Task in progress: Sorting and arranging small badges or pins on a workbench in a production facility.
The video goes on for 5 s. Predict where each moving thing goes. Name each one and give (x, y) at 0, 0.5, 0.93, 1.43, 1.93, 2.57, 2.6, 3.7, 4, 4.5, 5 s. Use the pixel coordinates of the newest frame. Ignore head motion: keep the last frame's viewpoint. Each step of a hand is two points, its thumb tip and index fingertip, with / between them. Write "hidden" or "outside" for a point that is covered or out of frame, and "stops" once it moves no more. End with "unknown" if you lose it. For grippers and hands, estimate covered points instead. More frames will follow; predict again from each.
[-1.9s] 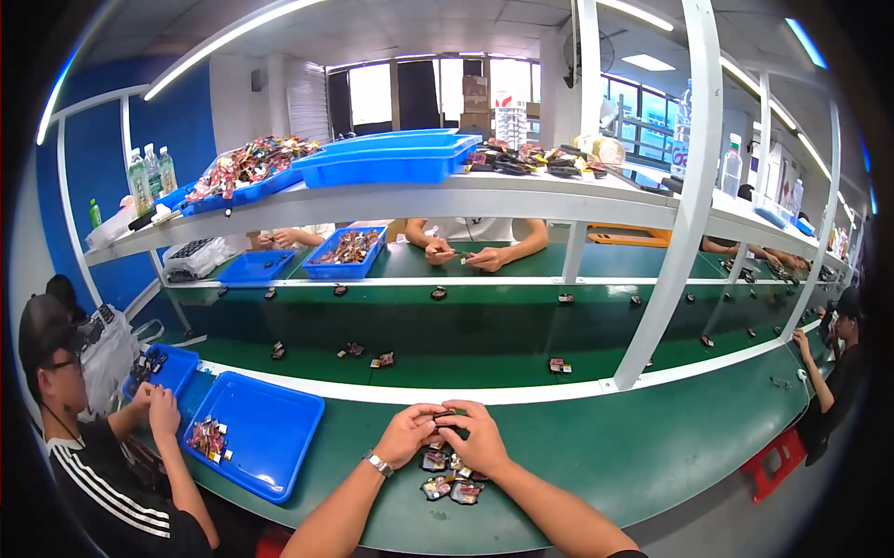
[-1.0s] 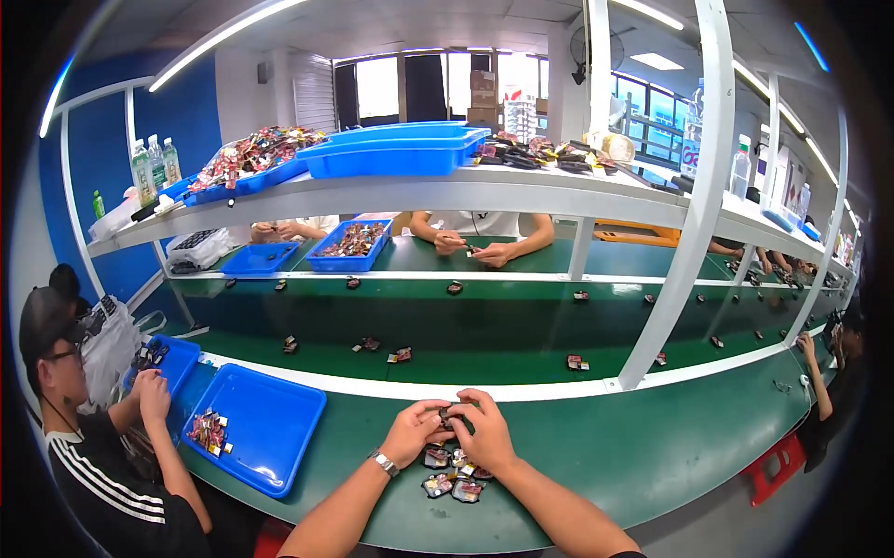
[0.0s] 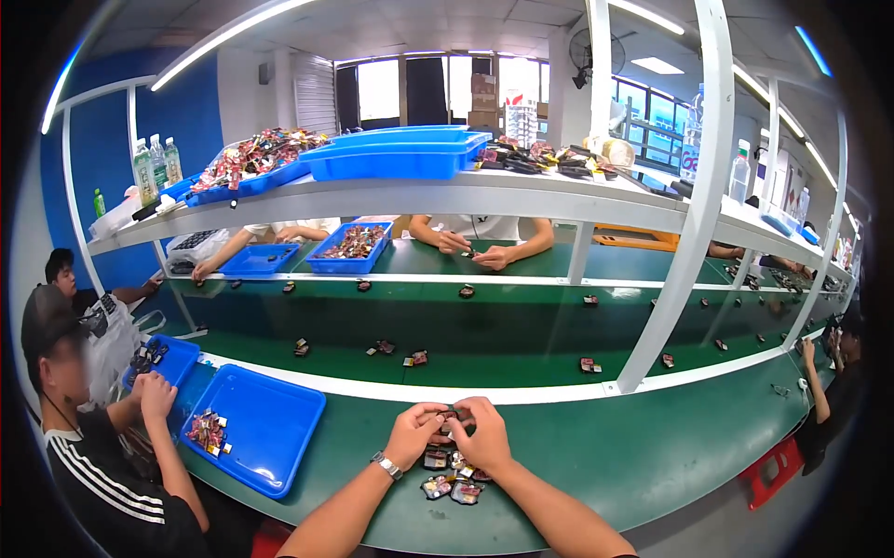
black badge with colorful face: (454, 420) (452, 421) (473, 395) (531, 364) stops
black badge with colorful face: (415, 359) (415, 359) (415, 359) (411, 359) (404, 383) (436, 426) (437, 424) (450, 429) (452, 429) (450, 428) (455, 423)
left hand: (439, 417)/(445, 409) (445, 425)/(449, 411) (426, 407)/(430, 398) (419, 402)/(423, 397) (415, 396)/(424, 396) (440, 422)/(450, 405) (441, 422)/(451, 406) (444, 430)/(453, 416) (443, 428)/(452, 416) (440, 425)/(449, 415) (438, 424)/(443, 415)
right hand: (451, 420)/(454, 411) (454, 418)/(458, 411) (481, 387)/(482, 380) (449, 365)/(461, 349) (451, 393)/(456, 359) (458, 425)/(455, 409) (459, 424)/(456, 410) (456, 437)/(454, 431) (455, 438)/(453, 431) (450, 435)/(447, 426) (450, 433)/(447, 424)

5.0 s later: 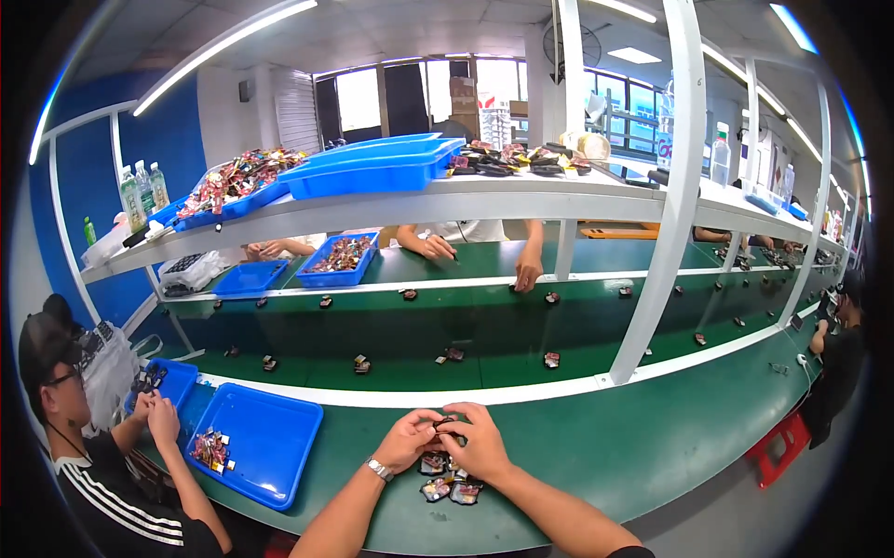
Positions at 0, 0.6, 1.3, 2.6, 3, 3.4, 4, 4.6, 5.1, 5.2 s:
black badge with colorful face: (446, 425) (435, 424) (425, 425) (446, 424) (456, 396) (501, 373) stops
black badge with small side tab: (454, 353) (454, 353) (454, 353) (454, 353) (454, 353) (490, 342) (423, 424) (416, 439) (422, 433) (424, 435)
left hand: (432, 428)/(437, 419) (435, 424)/(440, 413) (435, 424)/(442, 413) (440, 429)/(444, 418) (415, 416)/(415, 402) (415, 419)/(418, 412) (426, 413)/(435, 406) (439, 431)/(449, 415) stops
right hand: (444, 436)/(440, 428) (446, 433)/(442, 421) (448, 428)/(445, 421) (449, 423)/(451, 412) (467, 392)/(469, 386) (508, 352)/(508, 340) (470, 427)/(469, 396) (459, 442)/(449, 431) stops

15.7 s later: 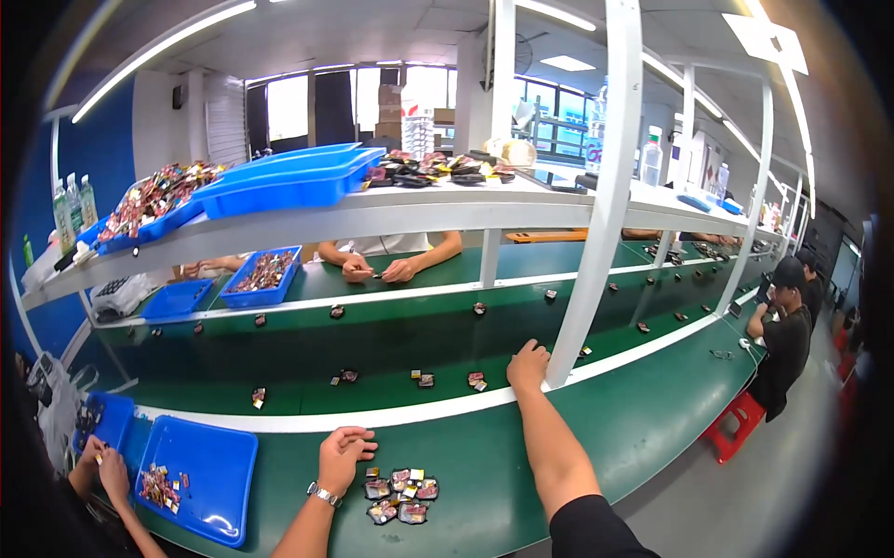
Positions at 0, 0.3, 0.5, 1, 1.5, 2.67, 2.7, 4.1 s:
black badge with yellow tab: (510, 350) (514, 347) (432, 401) (359, 445) (349, 443) (369, 450) (369, 448) (374, 442)
black badge with yellow tab: (423, 379) (423, 379) (427, 378) (437, 374) (422, 417) hidden hidden hidden
right hand: (517, 358)/(533, 343) (502, 355)/(516, 338) (427, 412)/(424, 378) (421, 390)/(436, 355) (417, 428)/(416, 402) (385, 455)/(383, 449) (385, 457)/(382, 451) (379, 451)/(374, 444)

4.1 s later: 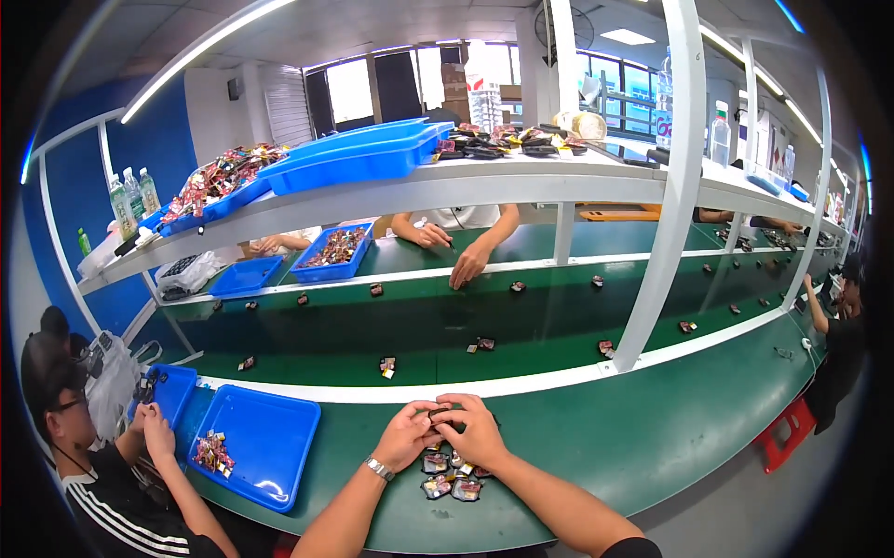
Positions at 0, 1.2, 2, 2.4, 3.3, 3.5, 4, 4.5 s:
black badge with yellow tab: (437, 416) (429, 418) (431, 412) (484, 364) stops
black badge with small side tab: (485, 343) (485, 343) (485, 343) (485, 343) (433, 407) (384, 442) (390, 438) (402, 434)
left hand: (429, 419)/(436, 407) (429, 420)/(435, 405) (428, 416)/(431, 402) (417, 404)/(419, 389) (425, 410)/(437, 402) (430, 411)/(451, 414) (439, 421)/(447, 406) (440, 429)/(446, 409)
right hand: (441, 426)/(437, 418) (442, 422)/(438, 412) (437, 424)/(435, 412) (479, 374)/(484, 361) (479, 405)/(478, 369) (453, 438)/(442, 396) (459, 429)/(455, 419) (456, 429)/(451, 423)

